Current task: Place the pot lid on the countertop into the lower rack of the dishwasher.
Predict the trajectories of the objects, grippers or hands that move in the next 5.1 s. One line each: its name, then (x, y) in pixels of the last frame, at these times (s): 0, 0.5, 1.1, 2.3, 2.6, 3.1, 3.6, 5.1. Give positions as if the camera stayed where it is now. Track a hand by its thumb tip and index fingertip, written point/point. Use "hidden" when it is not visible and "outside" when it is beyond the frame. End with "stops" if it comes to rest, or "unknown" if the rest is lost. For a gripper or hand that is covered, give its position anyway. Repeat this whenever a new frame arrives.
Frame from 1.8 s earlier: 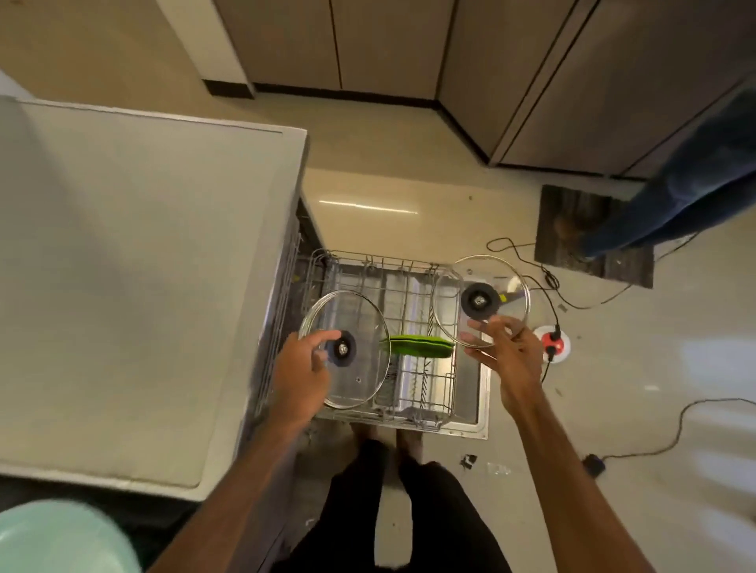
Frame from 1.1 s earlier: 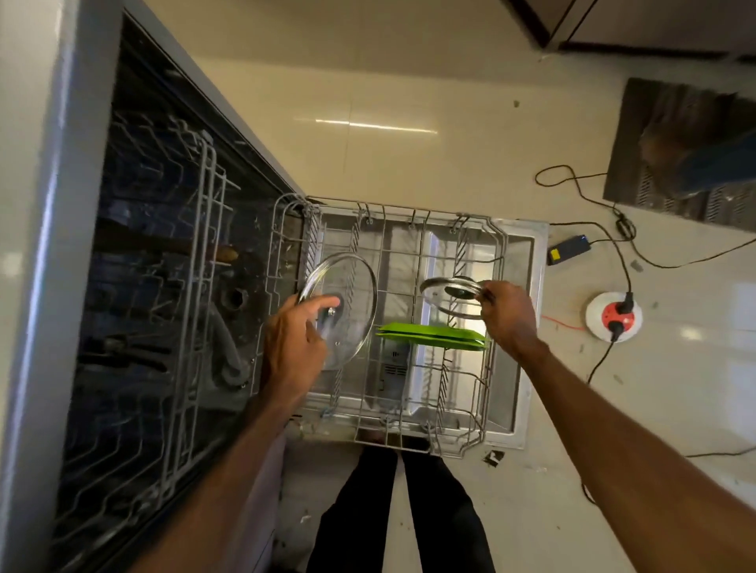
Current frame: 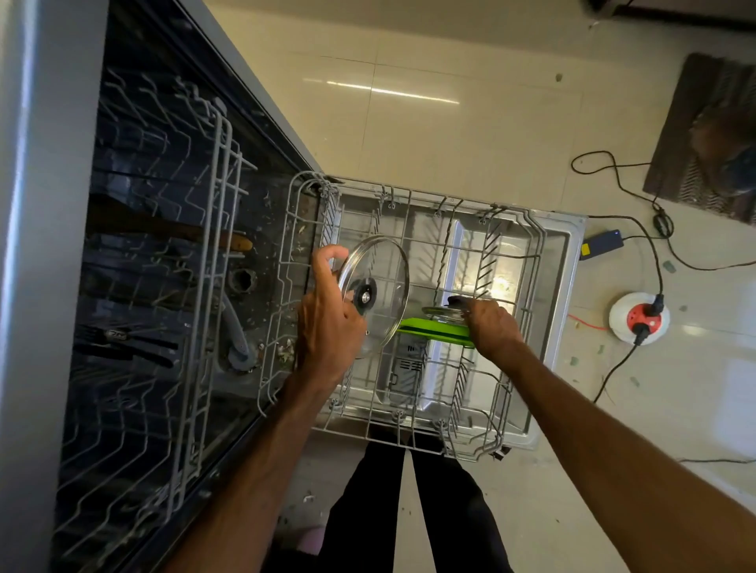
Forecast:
small glass pot lid with black knob: (445, 314) (467, 310) (476, 314) (476, 314) (474, 314) (474, 316) (473, 316) hidden
steel-rimmed glass pot lid: (371, 295) (470, 240) (471, 274) (467, 266) (467, 264) (469, 267) (462, 277) hidden
left hand: (341, 302)/(340, 255) (434, 241)/(464, 211) (441, 337)/(456, 309) (441, 340)/(458, 299) (442, 341)/(456, 302) (445, 342)/(456, 304) (445, 341)/(455, 305) outside
right hand: (473, 321)/(465, 294) (493, 238)/(478, 232) (508, 271)/(496, 274) (497, 260)/(483, 254) (497, 258)/(488, 260) (494, 258)/(487, 256) (498, 277)/(486, 265) (358, 562)/(321, 556)

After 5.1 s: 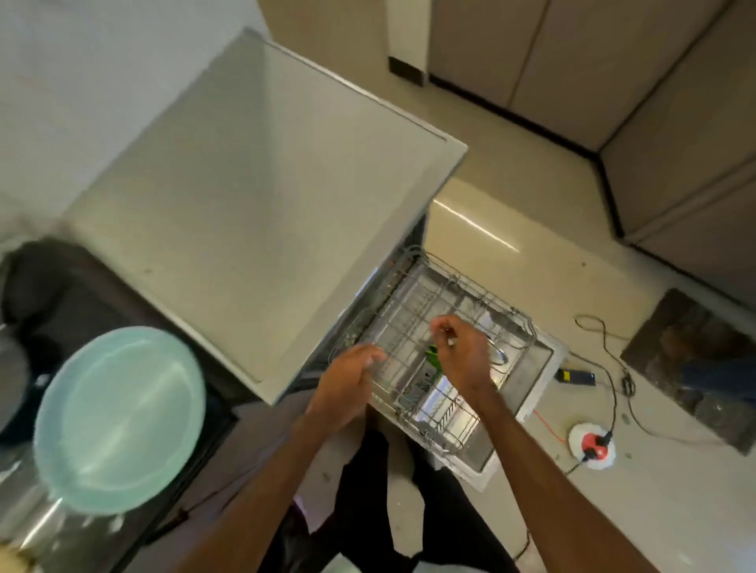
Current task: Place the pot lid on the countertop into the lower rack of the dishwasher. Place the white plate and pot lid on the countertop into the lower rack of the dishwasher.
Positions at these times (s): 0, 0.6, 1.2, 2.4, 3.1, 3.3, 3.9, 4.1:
left hand: (367, 357)/(381, 358) outside outside outside outside outside outside outside
right hand: (439, 332)/(431, 327) (111, 467)/(94, 483) outside outside outside outside outside outside

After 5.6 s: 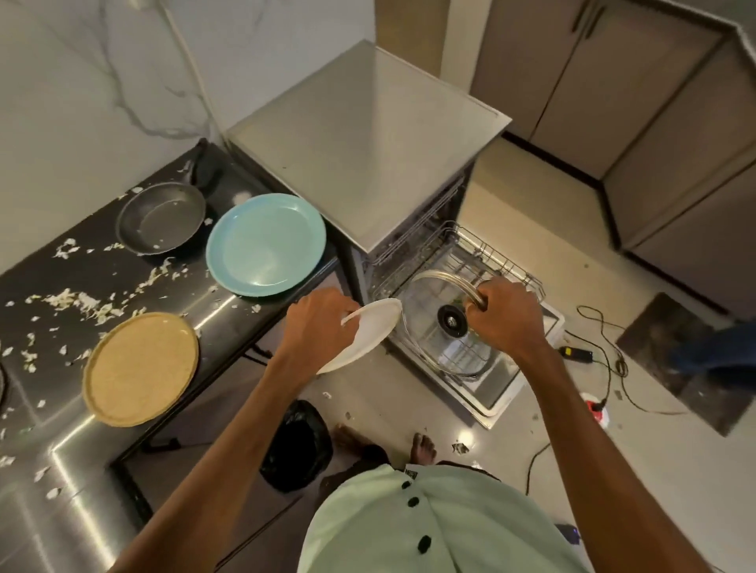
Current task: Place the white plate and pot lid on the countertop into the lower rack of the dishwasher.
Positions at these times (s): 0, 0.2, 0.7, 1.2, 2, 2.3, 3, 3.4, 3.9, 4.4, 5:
large glass pot lid with black knob: (449, 323) (486, 321) (534, 299) (550, 263) (533, 273) (521, 274) (512, 277) (501, 284) (502, 276) (512, 283) (512, 283)
white plate: (360, 333) (400, 318) (463, 283) (508, 258) (481, 297) (482, 296) (482, 292) (481, 285) (479, 274) (469, 256) (463, 232)
left hand: (354, 315)/(359, 309) (391, 303)/(396, 291) (451, 261)/(458, 255) (501, 236)/(504, 237) (496, 285)/(497, 284) (495, 286)/(496, 284) (494, 280)/(496, 280) (491, 273)/(492, 272) (484, 258)/(483, 261) (464, 240)/(466, 243) (442, 234)/(443, 226)
right hand: (472, 307)/(479, 319) (512, 308)/(519, 320) (558, 296)/(560, 304) (570, 269)/(564, 266) (553, 277)/(546, 272) (540, 271)/(534, 270) (528, 271)/(525, 271) (515, 278)/(514, 276) (512, 274)/(514, 264) (485, 263)/(481, 263) (485, 237)/(481, 237)

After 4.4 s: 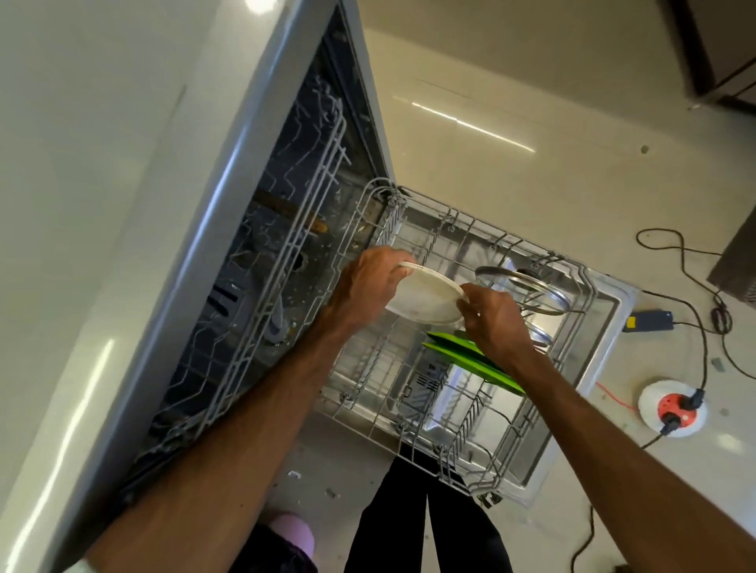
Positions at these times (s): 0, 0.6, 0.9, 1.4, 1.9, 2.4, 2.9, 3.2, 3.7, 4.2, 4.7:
white plate: (424, 294) (401, 233) (406, 249) (405, 260) (395, 276) (392, 286) (388, 289) (384, 288) stops
left hand: (403, 266)/(411, 264) (353, 260)/(351, 234) (364, 262)/(357, 235) (370, 272)/(362, 240) (354, 289)/(342, 264) (345, 297)/(333, 273) (348, 302)/(335, 279) (347, 308)/(336, 281) (362, 359)/(357, 327) outside unknown
right hand: (463, 301)/(455, 298) (450, 238)/(442, 235) (451, 253)/(444, 247) (449, 266)/(441, 263) (430, 283)/(425, 278) (423, 293)/(420, 282) (420, 295)/(416, 291) (409, 299)/(410, 278) (432, 350)/(421, 336) outside unknown

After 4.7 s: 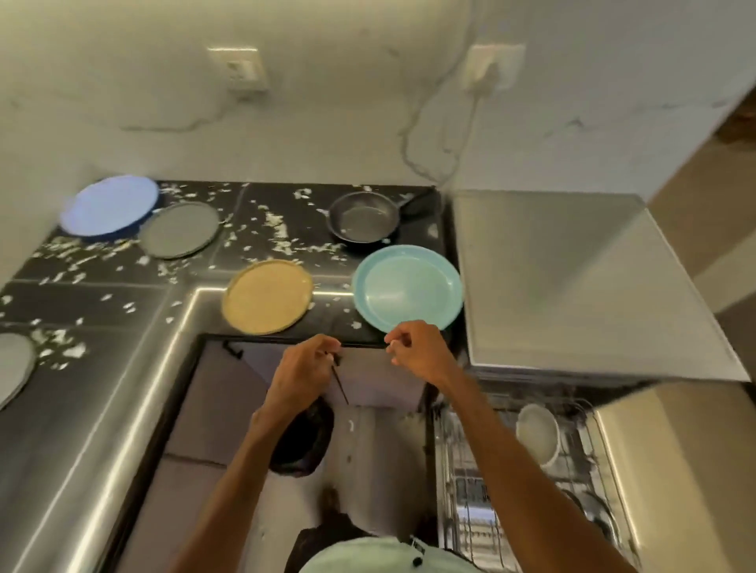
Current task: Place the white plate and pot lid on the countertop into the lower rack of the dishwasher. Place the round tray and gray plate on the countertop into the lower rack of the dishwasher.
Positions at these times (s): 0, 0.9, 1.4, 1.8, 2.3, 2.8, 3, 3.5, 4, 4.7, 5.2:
tan speckled round tray: (267, 297) (267, 297) (267, 297) (268, 298) (247, 303) (211, 309) (162, 301) (70, 351) (84, 333) (116, 318) (173, 302)
gray speckled plate: (180, 229) (180, 229) (180, 229) (180, 229) (180, 229) (180, 229) (180, 229) (180, 229) (180, 258) (222, 311) (254, 299)
left hand: (326, 358)/(338, 348) (76, 374)/(95, 354) (146, 343)/(156, 321) (181, 326)/(188, 319) (181, 310)/(190, 308) (157, 313)/(145, 321) (106, 310)/(113, 327) (3, 381)/(25, 378) (18, 356)/(38, 354) (62, 338)/(77, 338) (117, 310)/(131, 313)
right hand: (397, 346)/(385, 348) (156, 322)/(144, 325) (213, 288)/(205, 291) (278, 283)/(281, 267) (285, 286)/(288, 275) (217, 271)/(213, 273) (157, 252)/(151, 256) (146, 288)/(151, 279) (177, 287)/(191, 288) (243, 293)/(250, 290) (287, 285)/(277, 292)

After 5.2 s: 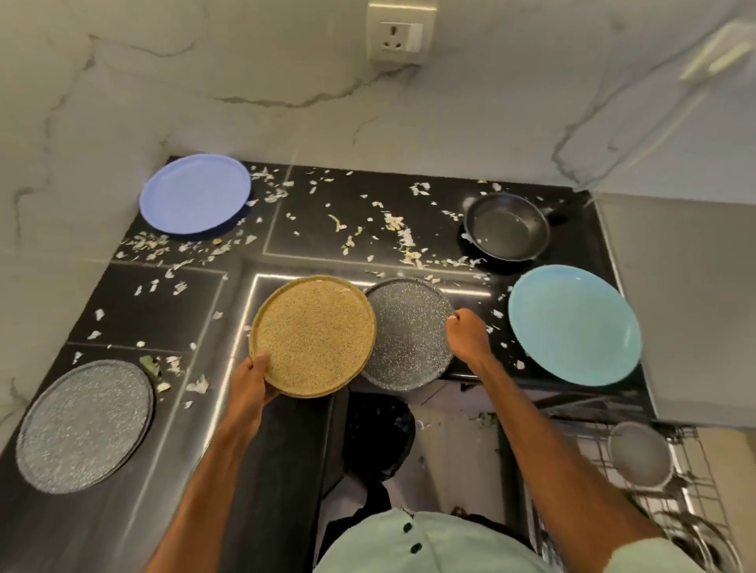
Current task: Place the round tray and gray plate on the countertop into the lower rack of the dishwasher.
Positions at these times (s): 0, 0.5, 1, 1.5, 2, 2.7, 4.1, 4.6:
tan speckled round tray: (313, 336) (564, 412) outside outside (710, 483) (660, 467) (667, 471) (665, 473)
gray speckled plate: (406, 333) (630, 424) outside outside outside (742, 485) (696, 447) (694, 456)
left hand: (266, 354)/(279, 356) (503, 366)/(512, 389) (753, 451)/outside outside (704, 458)/(704, 460) (659, 467)/(660, 460) (667, 464)/(668, 459) (664, 460)/(665, 456)
right hand: (455, 322)/(449, 333) (711, 409)/(688, 417) outside outside outside (754, 514)/(748, 498) (711, 467)/(707, 460) (692, 491)/(693, 478)

